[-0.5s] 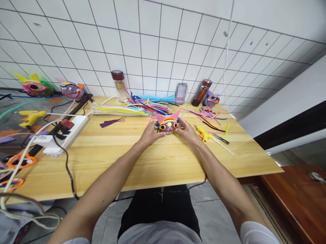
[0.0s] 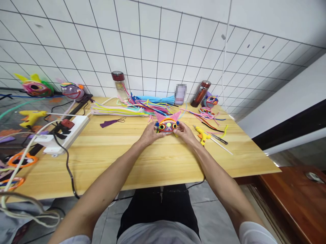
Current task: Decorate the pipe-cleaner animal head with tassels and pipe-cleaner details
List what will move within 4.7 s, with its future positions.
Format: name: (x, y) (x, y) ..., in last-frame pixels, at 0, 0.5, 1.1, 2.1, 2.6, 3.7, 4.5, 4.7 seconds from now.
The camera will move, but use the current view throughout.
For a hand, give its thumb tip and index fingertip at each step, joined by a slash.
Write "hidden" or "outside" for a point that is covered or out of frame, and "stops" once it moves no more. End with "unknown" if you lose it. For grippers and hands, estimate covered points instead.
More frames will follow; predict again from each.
small black thread snips: (220, 139) (220, 139) (220, 139) (220, 139) (220, 139) (240, 144) stops
left hand: (166, 134)/(161, 124) (155, 123)/(152, 121) (148, 115)/(147, 127) (165, 133)/(157, 121) (156, 123)/(154, 121) (155, 123)/(154, 123) (143, 116)/(146, 125) (142, 117)/(142, 126)
right hand: (172, 130)/(172, 123) (197, 126)/(195, 122) (220, 158)/(215, 158) (170, 128)/(172, 123) (229, 140)/(228, 138) (239, 144)/(240, 143) stops

